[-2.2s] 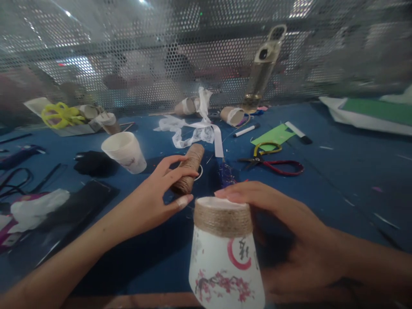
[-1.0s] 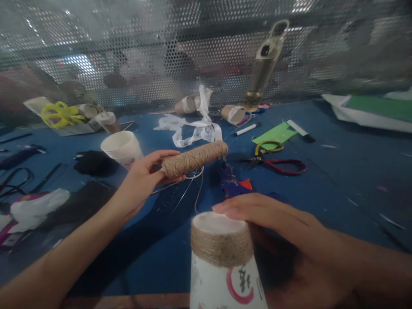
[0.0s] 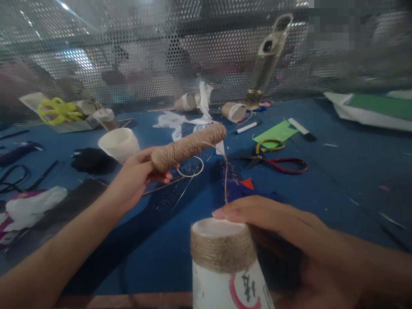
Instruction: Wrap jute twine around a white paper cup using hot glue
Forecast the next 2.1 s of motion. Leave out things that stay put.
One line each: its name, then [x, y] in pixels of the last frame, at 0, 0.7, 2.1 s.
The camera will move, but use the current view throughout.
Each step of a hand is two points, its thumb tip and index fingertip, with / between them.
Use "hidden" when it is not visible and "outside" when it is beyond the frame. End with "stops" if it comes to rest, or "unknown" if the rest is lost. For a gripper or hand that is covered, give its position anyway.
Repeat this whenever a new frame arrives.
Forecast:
white printed paper cup with twine band: [227, 270] [228, 253] [225, 262]
jute twine spool: [189, 147] [216, 167] [227, 167]
left hand: [167, 164]/[172, 158] [187, 178]/[191, 161] [179, 182]/[193, 162]
right hand: outside/[225, 220] outside/[220, 193] outside/[208, 208]

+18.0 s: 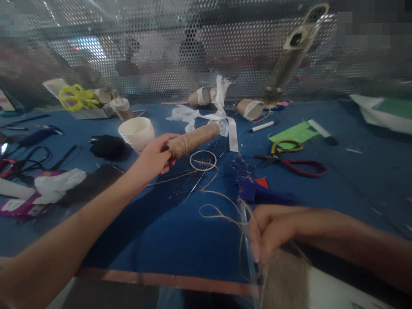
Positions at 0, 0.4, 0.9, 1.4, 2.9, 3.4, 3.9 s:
white printed paper cup with twine band: [325, 288] [322, 289] [316, 284] [317, 285] [284, 225] [256, 216] [239, 213]
left hand: [172, 156]/[185, 140] [171, 155]/[183, 138] [170, 157]/[183, 138] [170, 157]/[184, 138] [219, 217]/[226, 202] [231, 195]/[225, 169] [249, 254]/[242, 183]

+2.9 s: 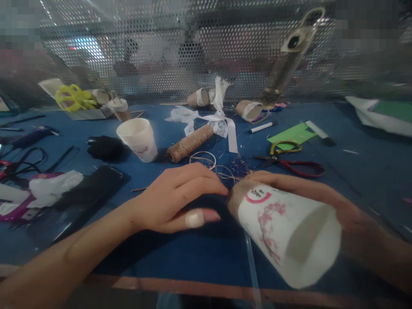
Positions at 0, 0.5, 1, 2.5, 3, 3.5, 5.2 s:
white printed paper cup with twine band: [286, 227] [257, 219] [240, 215] hidden [201, 168] [205, 182] [213, 181]
blue hot glue gun: [241, 168] [241, 168] [241, 168] [253, 185] [306, 151] [324, 194] [325, 219]
left hand: [220, 219]/[226, 204] [232, 197]/[225, 170] [251, 257]/[242, 185] unknown
right hand: [321, 209]/[245, 185] [305, 277]/[261, 180] [251, 250]/[247, 183] [272, 197]/[262, 188] [282, 161]/[288, 158] [276, 196]/[292, 196] [275, 210]/[301, 219]

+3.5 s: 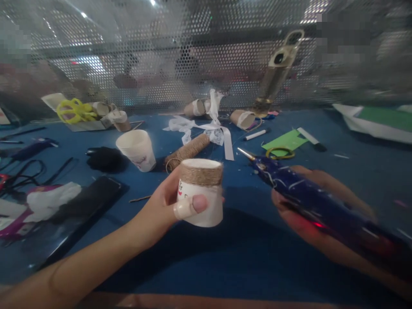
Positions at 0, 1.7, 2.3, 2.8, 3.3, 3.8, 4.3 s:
white printed paper cup with twine band: [201, 192] [209, 191] [207, 187] stops
blue hot glue gun: [312, 202] [315, 226] [315, 228] [316, 228] [317, 228] [315, 231] [314, 234]
left hand: [205, 197]/[213, 174] [223, 202]/[206, 153] [221, 207]/[199, 148] [223, 205]/[201, 147] [222, 207]/[200, 146] [227, 209]/[205, 152] [226, 204]/[207, 158]
right hand: [271, 204]/[285, 204] [270, 218]/[295, 226] [275, 220]/[299, 226] [283, 217]/[303, 228] [280, 214]/[307, 232] [275, 222]/[303, 231] [278, 219]/[307, 232]

